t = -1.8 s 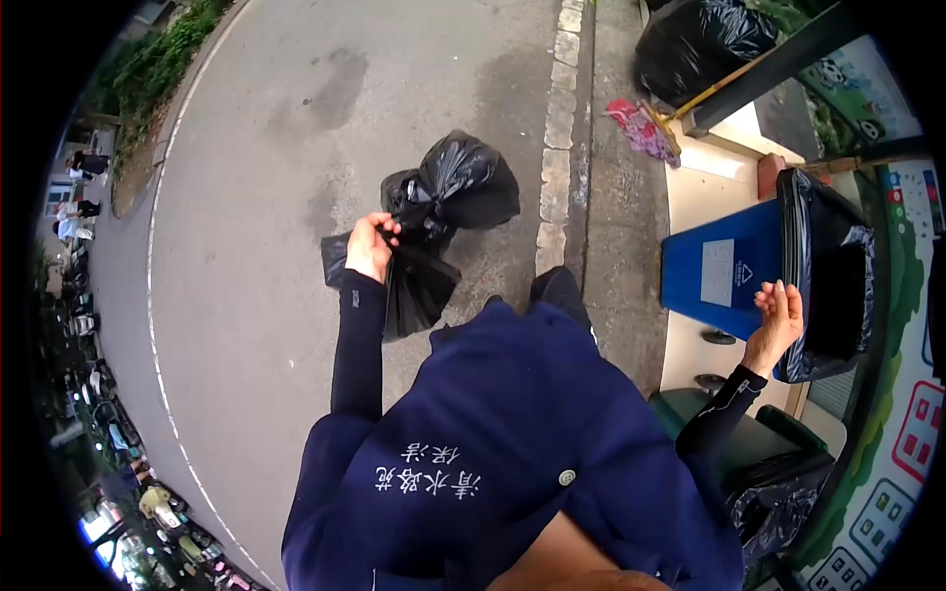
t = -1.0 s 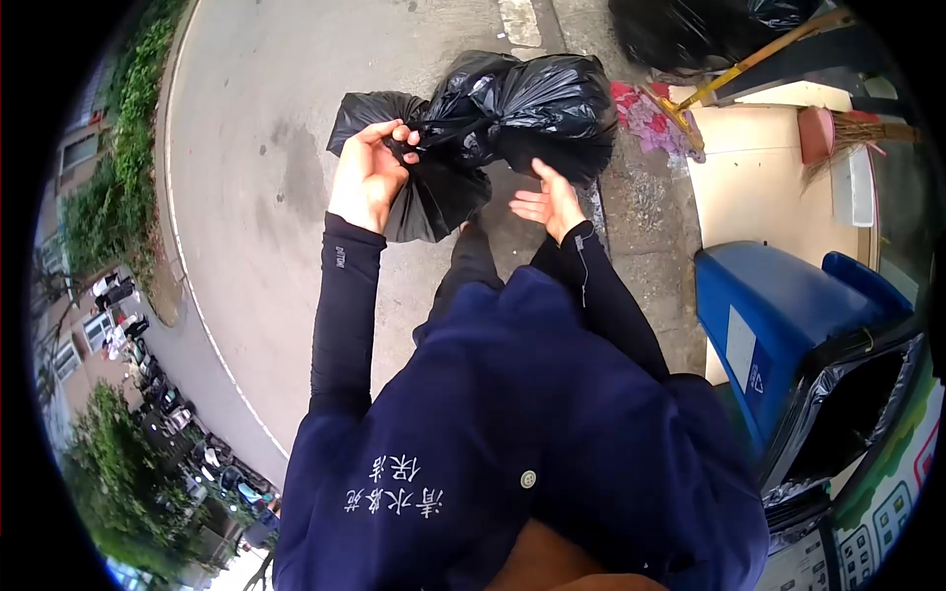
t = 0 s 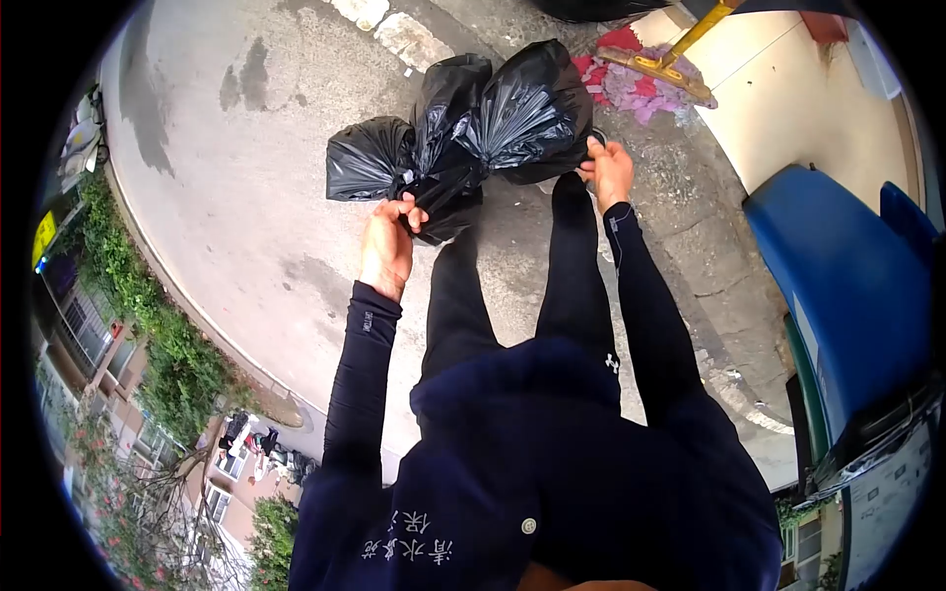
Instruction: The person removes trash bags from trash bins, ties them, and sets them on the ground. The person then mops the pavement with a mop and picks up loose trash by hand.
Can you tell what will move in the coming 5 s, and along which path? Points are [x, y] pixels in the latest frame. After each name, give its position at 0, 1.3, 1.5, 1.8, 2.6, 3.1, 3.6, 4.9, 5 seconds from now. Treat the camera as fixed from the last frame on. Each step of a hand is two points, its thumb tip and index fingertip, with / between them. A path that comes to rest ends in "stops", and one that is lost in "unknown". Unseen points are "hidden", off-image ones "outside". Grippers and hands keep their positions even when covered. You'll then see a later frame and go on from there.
left hand: [406, 202]/[410, 202] [512, 145]/[507, 145] [505, 141]/[502, 146] [472, 136]/[475, 140] [483, 164]/[483, 166] [489, 157]/[487, 163] [474, 159]/[471, 166] [485, 161]/[487, 166] [483, 160]/[485, 165]
right hand: [589, 140]/[594, 146] [528, 130]/[538, 137] [541, 134]/[552, 139] [497, 153]/[512, 147] [510, 145]/[518, 147] [488, 156]/[492, 158] [503, 155]/[505, 154] [503, 159]/[512, 155] [522, 154]/[529, 149]

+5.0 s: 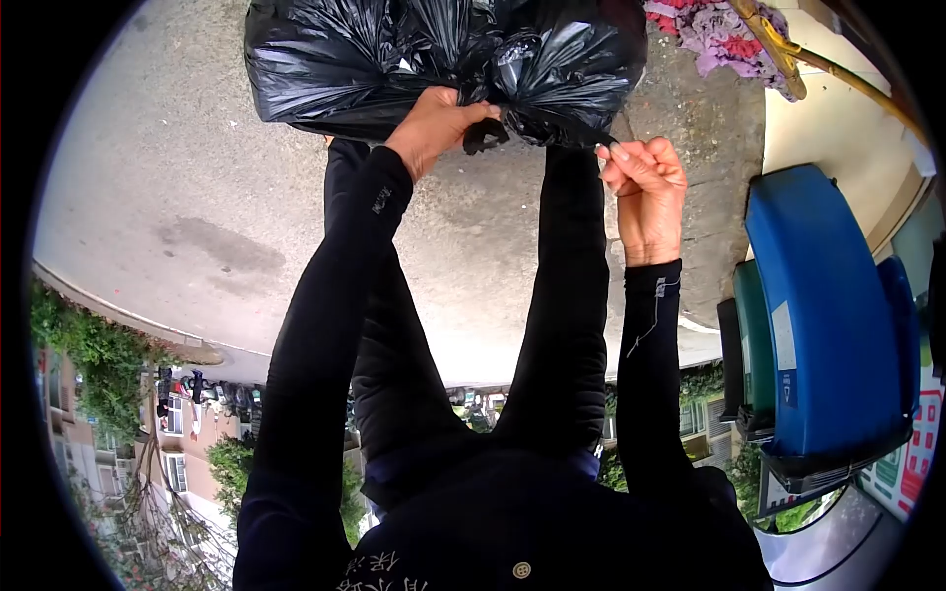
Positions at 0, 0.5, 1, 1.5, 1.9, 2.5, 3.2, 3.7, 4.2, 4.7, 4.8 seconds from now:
bunch of small black trash bags: [443, 59] [431, 77] [423, 64] [433, 60] [441, 58] [420, 64] [448, 65] [477, 62] [490, 52] [460, 55] [458, 56]
plastic bottle with green label: hidden hidden hidden hidden hidden hidden [666, 100] [724, 170] [733, 102] [664, 109] [650, 111]
left hand: [495, 107]/[496, 118] [494, 129]/[490, 147] [454, 90]/[475, 104] [522, 104]/[500, 98] [444, 95]/[469, 111] [428, 120]/[440, 147] [435, 121]/[445, 148] [444, 118]/[462, 121] [424, 114]/[446, 115] [403, 128]/[419, 124] [391, 136]/[405, 134]
right hand: [619, 148]/[641, 147] outside [527, 106]/[516, 72] [567, 85]/[585, 75] [701, 103]/[724, 99] [647, 102]/[659, 86] [692, 107]/[708, 104] [758, 219]/[753, 219] [745, 121]/[766, 112] [705, 31]/[715, 20] [725, 56]/[736, 43]

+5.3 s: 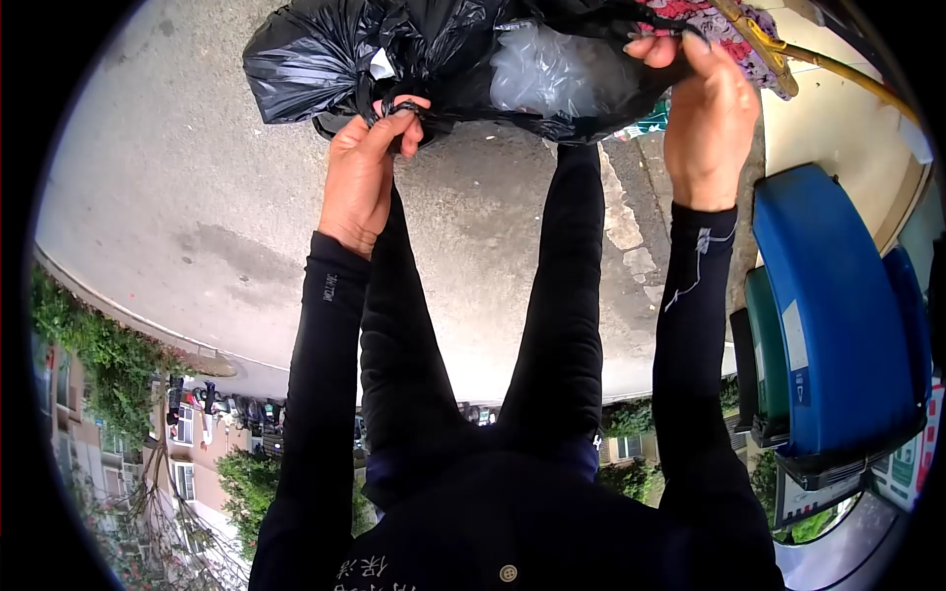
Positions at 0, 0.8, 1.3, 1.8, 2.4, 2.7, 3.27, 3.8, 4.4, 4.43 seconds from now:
bunch of small black trash bags: [451, 66] [400, 67] [401, 73] [421, 58] [453, 41] [505, 31] [494, 46] [483, 56] stops
left hand: [406, 115]/[422, 108] [373, 132]/[387, 124] [390, 135]/[403, 142] [383, 117]/[396, 116] [434, 140]/[432, 126] [493, 135]/[486, 105] [479, 203]/[507, 159] [504, 116]/[495, 97] [497, 91]/[498, 92] [495, 91]/[498, 92]
right hand: [685, 49]/[666, 42] [536, 107]/[542, 80] [423, 128]/[435, 110] [425, 120]/[439, 106] [423, 145]/[451, 91] [484, 101]/[512, 70] [520, 138]/[520, 136] [549, 126]/[550, 119] [516, 96]/[518, 91] [515, 92]/[517, 88]

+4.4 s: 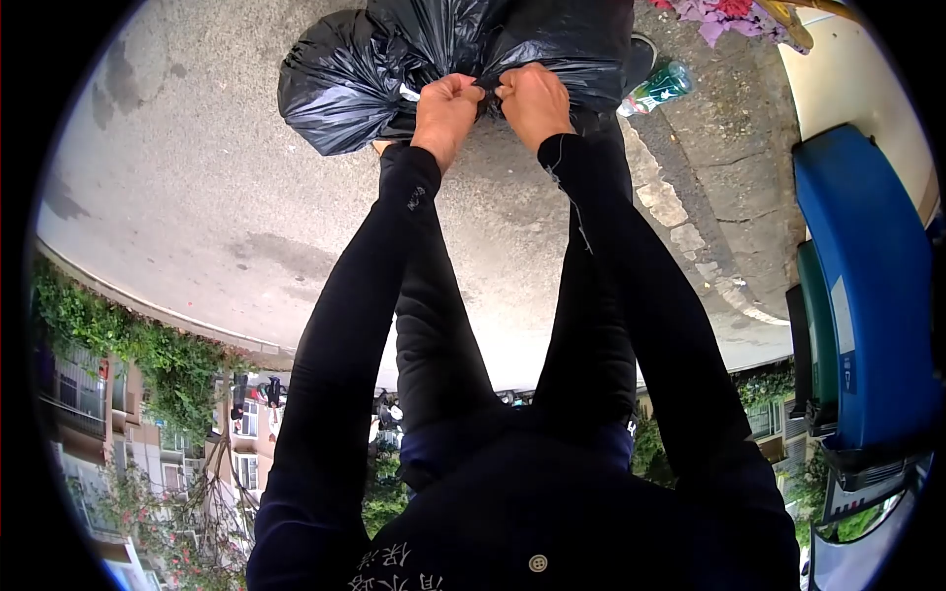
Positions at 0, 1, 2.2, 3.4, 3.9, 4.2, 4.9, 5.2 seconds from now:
bunch of small black trash bags: [458, 59] [452, 64] [449, 66] [451, 68] [449, 67] [453, 41] [309, 73] [171, 106]
left hand: [482, 90]/[486, 90] [467, 99]/[460, 95] [465, 99]/[452, 93] [471, 108]/[463, 99] [441, 134]/[433, 122] [463, 124]/[449, 130] [172, 228]/[185, 221] [75, 256]/[84, 250]
right hand: [502, 87]/[504, 82] [479, 100]/[492, 84] [469, 93]/[485, 71] [481, 77]/[486, 94] [479, 91]/[498, 100] [530, 139]/[535, 139] [639, 378]/[644, 374] [517, 379]/[518, 380]

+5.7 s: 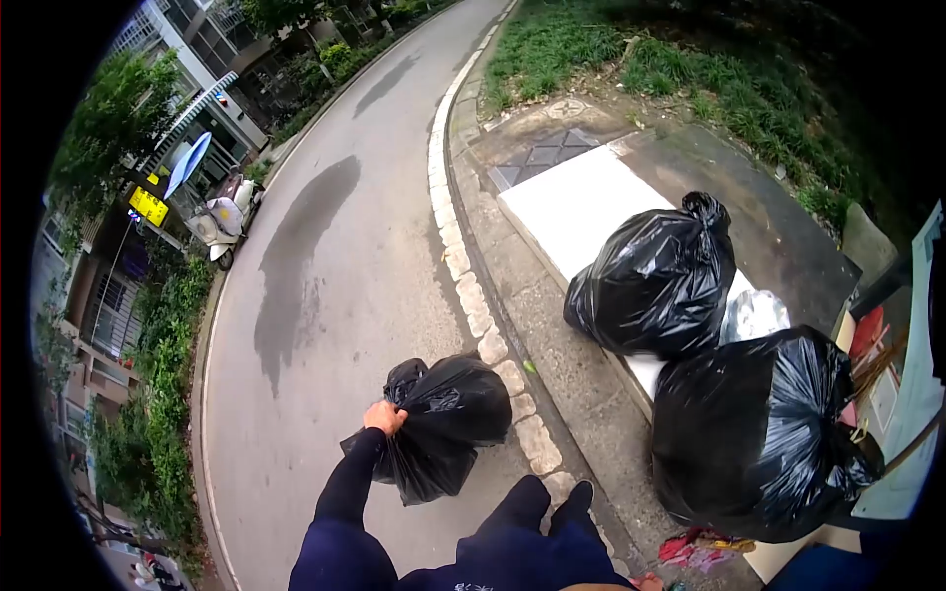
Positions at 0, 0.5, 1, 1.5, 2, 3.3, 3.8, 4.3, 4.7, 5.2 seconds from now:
bunch of small black trash bags: [436, 421] [501, 243] [581, 212] [567, 242] stops
plastic bottle with green label: [677, 587] [677, 587] [677, 587] [677, 587] [677, 587] [677, 587] outside outside hidden hidden
pink rag mop with wooden handle: [707, 548] [707, 548] [707, 548] [707, 548] [707, 548] outside [721, 582] outside outside outside
left hand: [404, 413]/[398, 412] [484, 218]/[479, 223] [570, 190]/[566, 195] [568, 259]/[565, 264] [662, 539]/[658, 542] outside outside outside outside unknown
right hand: [641, 575]/[642, 572] [606, 486]/[612, 487] [529, 460]/[530, 465] [465, 515]/[464, 519] outside outside outside outside unknown

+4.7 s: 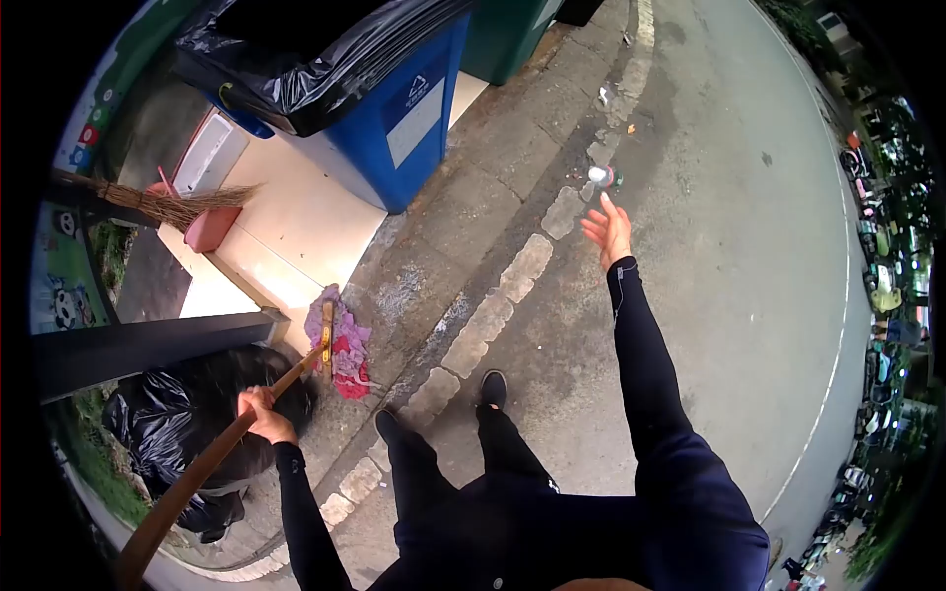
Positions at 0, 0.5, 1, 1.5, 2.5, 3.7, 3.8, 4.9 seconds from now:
plastic bottle with green label: [605, 176] [668, 98] stops
pink rag mop with wooden handle: [331, 337] [327, 352] [319, 346] [425, 268] [389, 277] [430, 174] [435, 169] [411, 234]
left hand: [255, 387]/[261, 403] [394, 369]/[387, 364] [355, 353]/[367, 347] [515, 236]/[519, 239] [487, 244]/[488, 249] [509, 160]/[507, 161] [519, 166]/[515, 171] [558, 246]/[566, 250]
right hand: [602, 201]/[604, 209] [585, 532]/[604, 414] [700, 467]/[662, 408] [833, 138]/[828, 171] [795, 121]/[804, 148] [781, 136]/[793, 155] [807, 172]/[817, 193] [862, 299]/[863, 321]

